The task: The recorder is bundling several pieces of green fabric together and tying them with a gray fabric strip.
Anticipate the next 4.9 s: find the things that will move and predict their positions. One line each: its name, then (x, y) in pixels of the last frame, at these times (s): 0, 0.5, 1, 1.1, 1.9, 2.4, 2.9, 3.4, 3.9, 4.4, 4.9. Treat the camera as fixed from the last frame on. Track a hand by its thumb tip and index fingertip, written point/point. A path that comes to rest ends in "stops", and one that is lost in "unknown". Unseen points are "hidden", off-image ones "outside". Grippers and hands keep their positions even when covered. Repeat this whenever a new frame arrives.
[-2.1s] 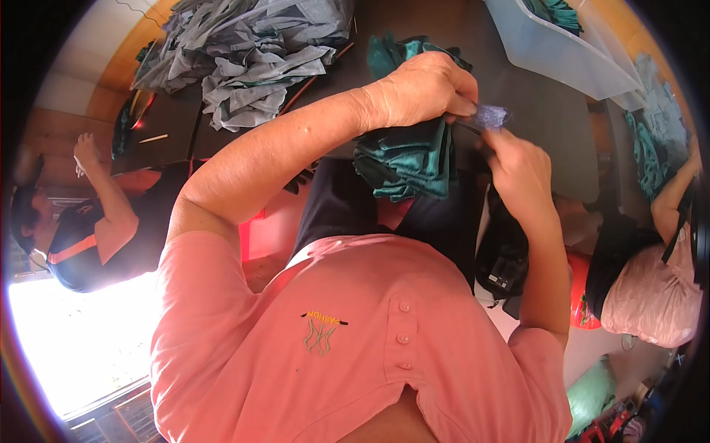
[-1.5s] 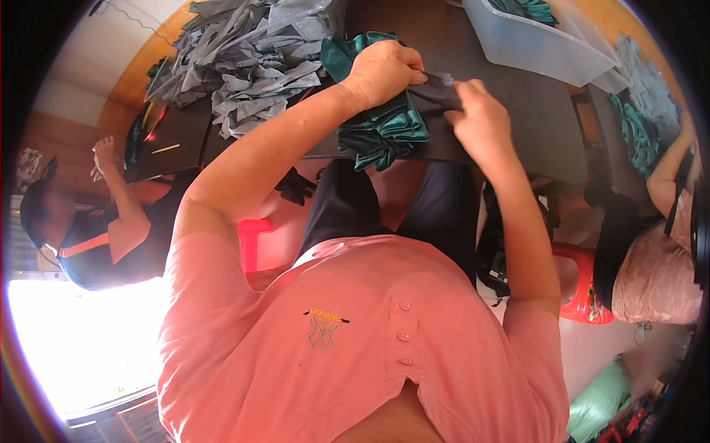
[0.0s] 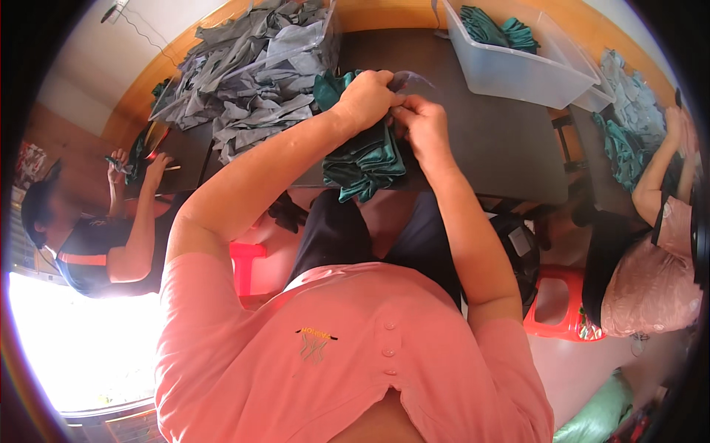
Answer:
gray fabric tie strip: (404, 84) (409, 104) (399, 116) (394, 120) (403, 133) (405, 125) (395, 119) (400, 118) stops
left hand: (401, 102)/(397, 93) (399, 109)/(404, 101) (389, 113)/(392, 114) (383, 119)/(387, 119) (395, 126)/(388, 121) (398, 119)/(396, 111) (381, 114)/(387, 109) (388, 122)/(382, 117) (385, 116)/(382, 115) (379, 117)/(377, 116) (391, 118)/(385, 110)
right hand: (392, 108)/(387, 107) (398, 116)/(404, 120) (399, 118)/(400, 121) (396, 117)/(395, 120) (400, 117)/(400, 124) (406, 114)/(404, 122) stops

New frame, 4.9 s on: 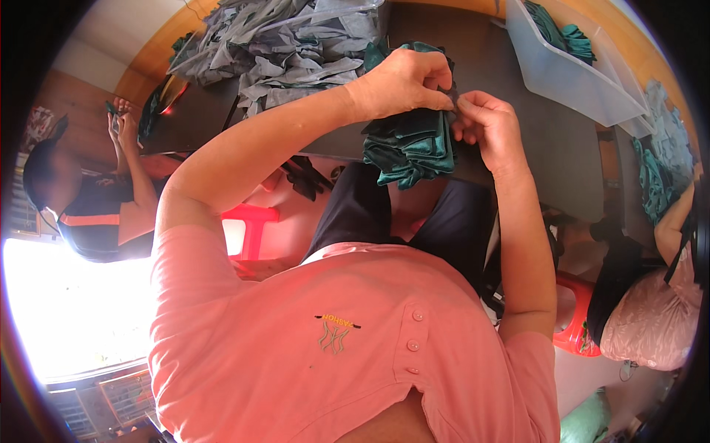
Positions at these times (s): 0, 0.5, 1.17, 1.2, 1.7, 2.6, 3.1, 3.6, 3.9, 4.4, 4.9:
gray fabric tie strip: (454, 99) (449, 104) (452, 91) (453, 91) (452, 100) (469, 91) (478, 91) (487, 72) (468, 82) (461, 104) (466, 84)
left hand: (447, 101)/(440, 91) (438, 98)/(437, 95) (442, 107)/(438, 101) (444, 108)/(440, 101) (441, 102)/(438, 97) (448, 103)/(442, 98) (462, 84)/(453, 99) (462, 111)/(451, 113) (474, 106)/(461, 115) (470, 104)/(458, 106) (466, 110)/(456, 94)
right hand: (461, 99)/(455, 107) (452, 101)/(448, 106) (459, 97)/(453, 103) (459, 97)/(453, 103) (457, 103)/(453, 110) (469, 92)/(467, 94) (506, 94)/(501, 93) (497, 79)/(494, 70) (476, 89)/(471, 81) (472, 130)/(476, 127) (458, 108)/(457, 105)

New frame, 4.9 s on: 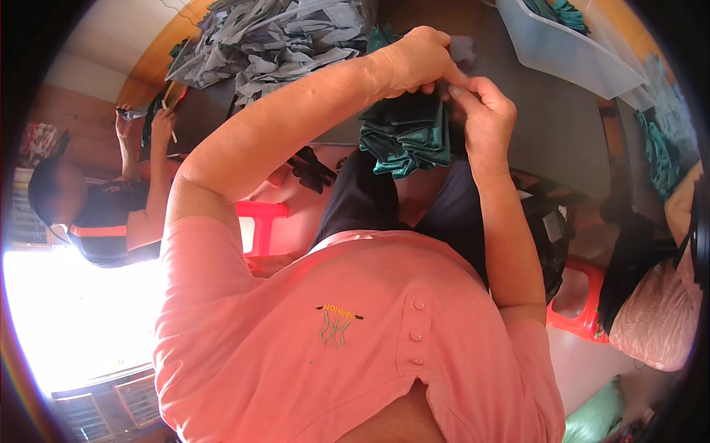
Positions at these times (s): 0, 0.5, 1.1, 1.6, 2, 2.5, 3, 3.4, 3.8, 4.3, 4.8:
bundle of green fabric pieces: (406, 109) (406, 109) (406, 109) (406, 109) (406, 109) (406, 109) (406, 109) (405, 105) (411, 102) (423, 99) (400, 110)
gray fabric tie strip: (455, 62) (474, 85) (455, 93) (449, 94) (450, 95) (452, 96) (455, 98) (449, 92) (467, 90) (486, 71) (421, 83)
left hand: (456, 88)/(445, 73) (454, 82)/(465, 76) (443, 85)/(451, 87) (439, 95)/(455, 87) (441, 95)/(454, 90) (442, 92)/(454, 88) (432, 90)/(450, 89) (439, 87)/(443, 82) (455, 87)/(456, 84) (438, 71)/(434, 59) (405, 221)/(408, 216)
right hand: (449, 87)/(448, 84) (454, 89)/(455, 98) (454, 97)/(460, 96) (458, 86)/(454, 93) (455, 88)/(452, 97) (455, 86)/(455, 98) (457, 85)/(450, 94) (455, 85)/(451, 90) (467, 88)/(464, 89) (490, 62)/(489, 62) (446, 107)/(433, 74)

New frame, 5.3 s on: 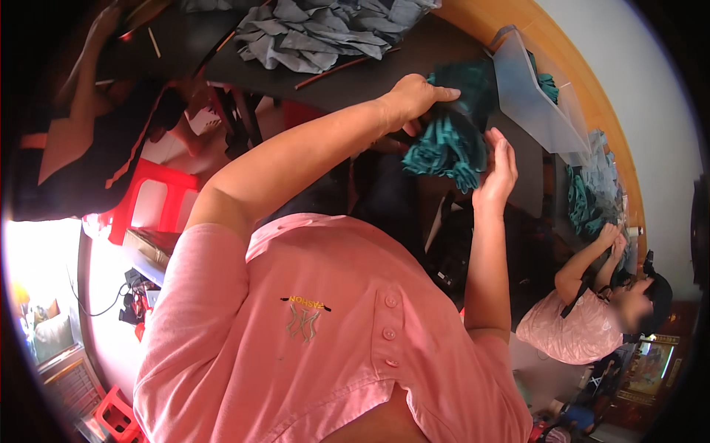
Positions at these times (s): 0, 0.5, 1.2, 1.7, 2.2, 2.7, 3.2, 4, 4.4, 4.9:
bundle of green fabric pieces: (457, 120) (464, 117) (467, 116) (469, 122) (467, 136) (472, 151) (459, 134) (480, 123) (481, 124) (482, 93)
gray fabric tie strip: (464, 114) (462, 119) (447, 119) (448, 125) (448, 142) (457, 158) (457, 151) (480, 128) (479, 123) (458, 91)
left hand: (455, 104)/(436, 113) (463, 108)/(440, 98) (476, 109)/(476, 101) (460, 109)/(460, 103) (460, 123)/(456, 120) (454, 142)/(467, 122) (443, 145)/(463, 118) (460, 127)/(464, 114) (441, 109)/(469, 94) (437, 112)/(458, 74)
right hand: (498, 141)/(491, 130) (466, 142)/(475, 131) (460, 165)/(462, 152) (475, 161)/(478, 141) (466, 184)/(471, 177) (478, 192)/(482, 190) (453, 180)/(477, 126) (475, 152)/(499, 108) (500, 150)/(505, 123) (475, 120)/(488, 103)

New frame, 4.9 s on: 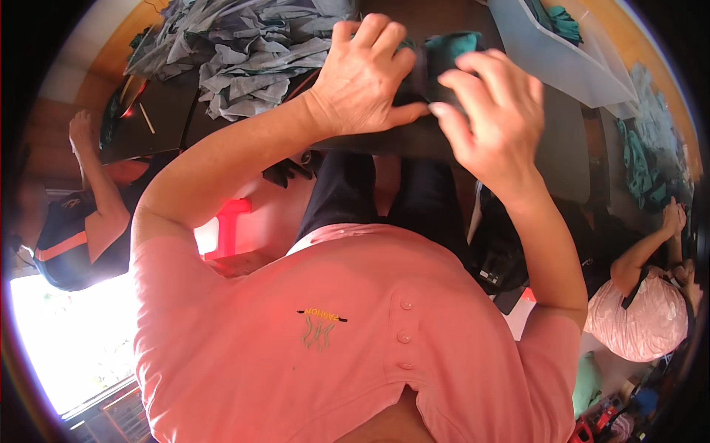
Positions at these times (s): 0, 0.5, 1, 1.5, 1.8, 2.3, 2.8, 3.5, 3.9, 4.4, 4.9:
bundle of green fabric pieces: (430, 69) (418, 77) outside (548, 26) (531, 16) (535, 15) (533, 12) (545, 42) (522, 21) stops
gray fabric tie strip: (422, 69) (420, 74) outside hidden hidden hidden hidden hidden hidden hidden hidden
left hand: (414, 100)/(417, 45) (378, 105)/(408, 48) (379, 110)/(384, 76) (386, 161)/(402, 142) (386, 161)/(403, 141) (386, 163)/(402, 142) (391, 166)/(403, 142) (406, 165)/(410, 143) unknown
right hand: (455, 100)/(458, 73) (447, 106)/(441, 61) unknown

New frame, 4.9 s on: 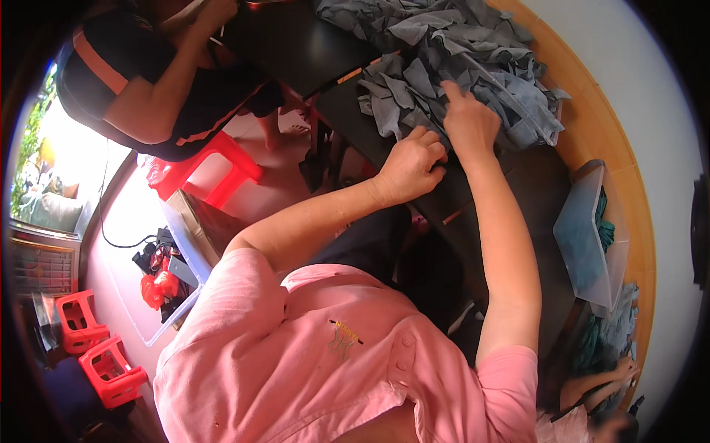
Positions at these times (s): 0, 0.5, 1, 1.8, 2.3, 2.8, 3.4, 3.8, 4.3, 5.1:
gray-blue fabric piece with green inside: hidden (516, 147) (488, 240) (491, 284) (495, 277) (502, 269) (494, 259) (495, 258) (509, 223) (533, 246)
left hand: (438, 170)/(440, 162) (475, 237)/(481, 233) (497, 235)/(495, 222) (501, 244)/(503, 252) (502, 240)/(501, 248) (515, 244)/(506, 253) (503, 237)/(501, 242) (506, 231)/(499, 238) (494, 236)/(489, 232) (502, 246)/(507, 247)
right hand: (455, 107)/(451, 96) (537, 141)/(536, 143) (512, 230)/(508, 228) (510, 249)/(511, 251) (507, 249)/(507, 252) (518, 247)/(517, 250) (510, 244)/(511, 245) (508, 236)/(509, 240) (506, 240)/(506, 239) (512, 249)/(512, 252)

